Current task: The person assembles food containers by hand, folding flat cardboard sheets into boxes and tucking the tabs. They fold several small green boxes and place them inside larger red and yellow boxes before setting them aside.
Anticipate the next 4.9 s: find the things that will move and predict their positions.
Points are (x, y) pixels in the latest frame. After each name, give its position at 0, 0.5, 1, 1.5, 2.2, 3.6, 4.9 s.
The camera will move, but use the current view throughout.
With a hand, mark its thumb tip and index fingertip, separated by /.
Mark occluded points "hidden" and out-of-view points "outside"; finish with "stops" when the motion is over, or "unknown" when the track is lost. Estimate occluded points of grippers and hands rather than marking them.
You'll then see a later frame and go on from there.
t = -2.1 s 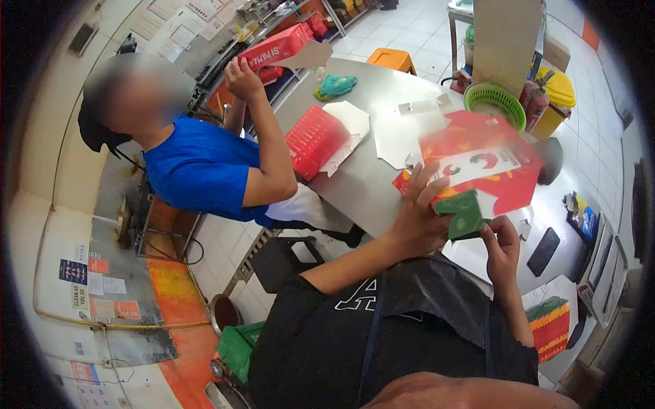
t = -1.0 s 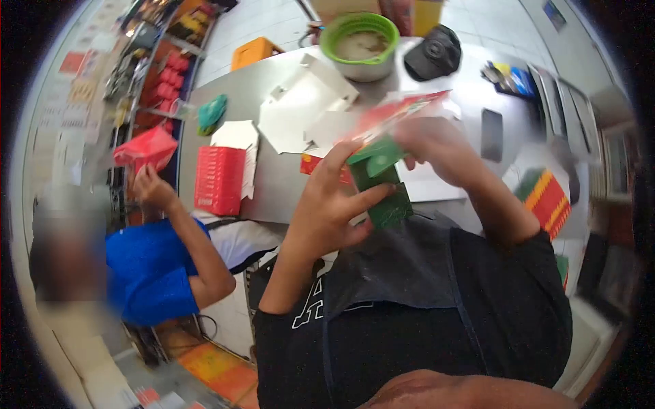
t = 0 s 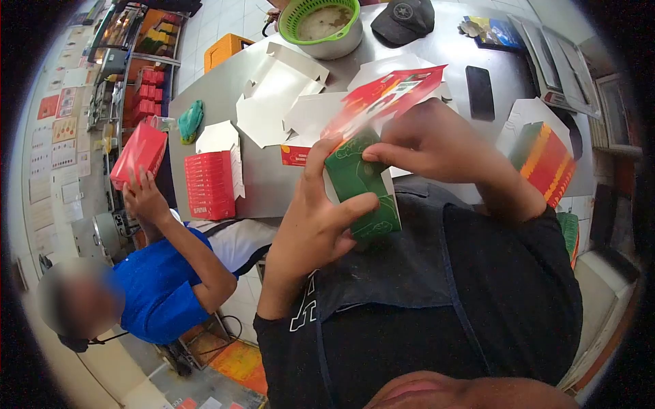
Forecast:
red and green cardboard food box: (368, 164) (358, 130) (303, 122) (301, 128) (297, 174) (319, 163) (322, 172)
red and green cardboard food box: (307, 135) (307, 135) (322, 154) (337, 174) (324, 201) (317, 197) (328, 197)
left hand: (354, 229)/(374, 203) (356, 199)/(368, 177) (321, 174)/(260, 134) (322, 187)/(317, 178) (334, 206)/(310, 200) (336, 213)/(316, 183) (353, 205)/(329, 180)
right hand: (373, 159)/(391, 154) (362, 153)/(376, 161) (382, 146)/(371, 135) (380, 147)/(366, 144) (359, 161)/(352, 159) (347, 142)/(330, 130) (330, 181)/(329, 169)

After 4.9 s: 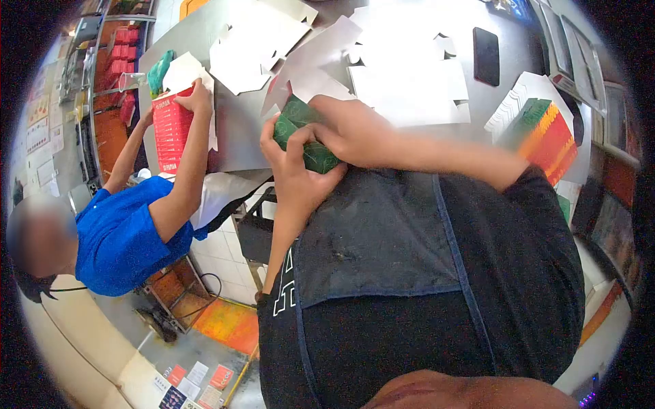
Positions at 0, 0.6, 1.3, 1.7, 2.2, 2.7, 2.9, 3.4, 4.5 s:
red and green cardboard food box: (309, 115) (311, 94) (328, 97) (297, 101) (277, 102) stops
red and green cardboard food box: (309, 148) (323, 127) (342, 130) (325, 120) (309, 116) stops
red and green foldable cardboard box sheet: (407, 72) (407, 72) (407, 72) (407, 72) (407, 72) (408, 51) (414, 21) (436, 20) (397, 72)
left hand: (340, 159)/(312, 128) (272, 148)/(275, 119) (296, 148)/(280, 122) (300, 145)/(264, 132) (314, 152)/(273, 146) (312, 175)/(307, 170) (318, 151)/(317, 142) (311, 76)/(324, 64) (341, 107)/(343, 103)
right hand: (314, 129)/(312, 115) (373, 95)/(356, 46) (413, 92)/(376, 62) (392, 73)/(374, 41) (391, 128)/(381, 93) (409, 87)/(405, 85) (438, 65)/(433, 54) (397, 135)/(387, 93) (419, 97)/(420, 92)

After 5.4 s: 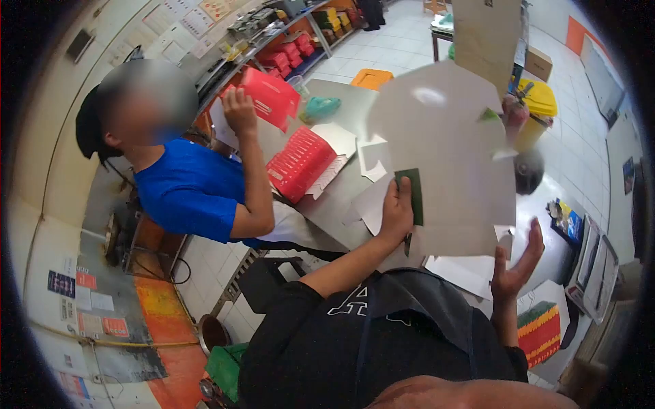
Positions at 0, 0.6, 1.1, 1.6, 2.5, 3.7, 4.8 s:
red and green foldable cardboard box sheet: (445, 164) (498, 183) (475, 208) (474, 216) (463, 212) (500, 231) (462, 186)
left hand: (404, 177)/(415, 181) (443, 188)/(451, 179) (457, 209)/(459, 201) (461, 222)/(469, 200) (472, 232)/(472, 202) (464, 246)/(479, 230) (438, 220)/(453, 213)
right hand: (504, 245)/(525, 226) (501, 238)/(514, 218) (514, 240)/(515, 220) (472, 269)/(477, 249) (477, 250)/(484, 229) (516, 223)/(524, 209) (489, 202)/(493, 196)

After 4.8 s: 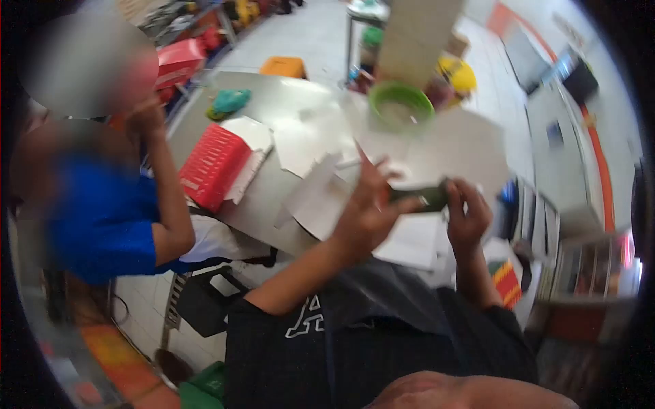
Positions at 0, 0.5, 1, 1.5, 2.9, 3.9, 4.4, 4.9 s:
red and green foldable cardboard box sheet: (425, 174) (435, 172) (419, 175) (427, 197) (437, 212) (443, 213) (392, 206) (380, 213)
left hand: (396, 211)/(416, 203) (408, 207)/(429, 183) (408, 225)/(373, 165) (420, 225)/(440, 199) (407, 250)/(434, 221) (408, 255)/(435, 233) (338, 207)/(359, 199) (364, 259)/(346, 214)
right hand: (449, 186)/(452, 179) (442, 198)/(443, 191) (460, 212)/(447, 207) (451, 225)/(431, 217) (447, 211)/(445, 213) (445, 227)/(440, 222) (429, 252)/(432, 203) (424, 261)/(428, 211)

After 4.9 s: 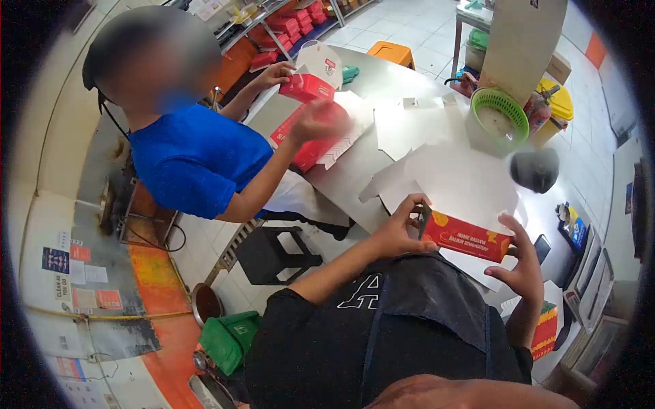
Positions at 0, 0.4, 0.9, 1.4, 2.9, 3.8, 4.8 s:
red and green cardboard food box: (385, 189) (385, 189) (399, 185) (396, 184) (376, 185) (378, 198) (391, 187)
red and green cardboard food box: hidden (406, 205) (393, 206) (388, 204) (367, 197) (376, 209) (391, 209)
red and green foldable cardboard box sheet: (461, 210) (479, 188) (492, 176) (468, 161) (415, 136) (413, 189) (479, 167)
left hand: (433, 248)/(429, 202) (411, 242)/(412, 204) (386, 227)/(384, 209) (381, 218)/(375, 202) (369, 214)/(371, 173) (383, 225)/(386, 188) (366, 196)/(361, 179)
right hand: (486, 269)/(503, 221) (501, 249)/(505, 244) (487, 249)/(493, 246) (451, 235)/(457, 224) (417, 202)/(415, 191) (416, 200)/(419, 195) (514, 154)/(508, 145)

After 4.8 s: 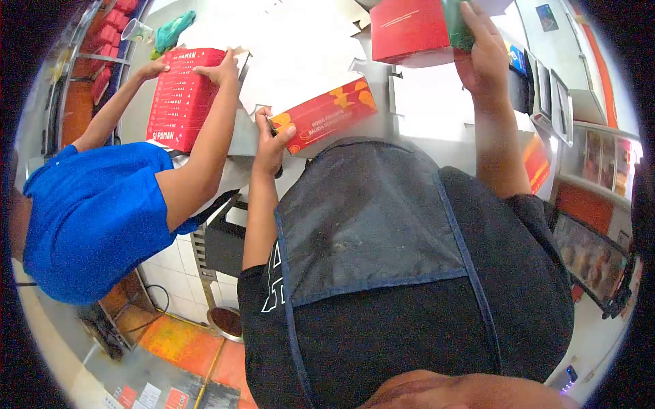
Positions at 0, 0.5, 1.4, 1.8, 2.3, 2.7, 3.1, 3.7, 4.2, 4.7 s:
red and green cardboard food box: (315, 100) (358, 104) (363, 104) (342, 95) (323, 110) (324, 109) (325, 109) (327, 107) (328, 109) (335, 111)
red and green cardboard food box: (327, 123) (365, 129) (375, 128) (358, 124) (329, 129) (330, 128) (333, 126) (335, 125) (334, 127) (342, 127)
red and green foldable cardboard box sheet: (425, 29) (454, 32) (430, 59) (446, 46) (347, 79) (338, 81) (338, 81) (336, 79) (332, 84) (334, 88)
left hand: (292, 128)/(272, 114) (326, 131)/(315, 109) (334, 133)/(320, 114) (342, 134)/(310, 106) (348, 137)/(330, 101) (347, 138)/(334, 105) (349, 136)/(342, 107) (348, 134)/(346, 111) (346, 136)/(330, 106) (349, 138)/(325, 100)
right hand: (468, 4)/outside (478, 27)/(473, 16) (418, 64)/(411, 42) (463, 34)/(465, 6) (356, 84)/(356, 57) (342, 86)/(345, 72) (343, 86)/(348, 73) (344, 86)/(348, 69) (338, 94)/(346, 79) (325, 88)/(330, 84)

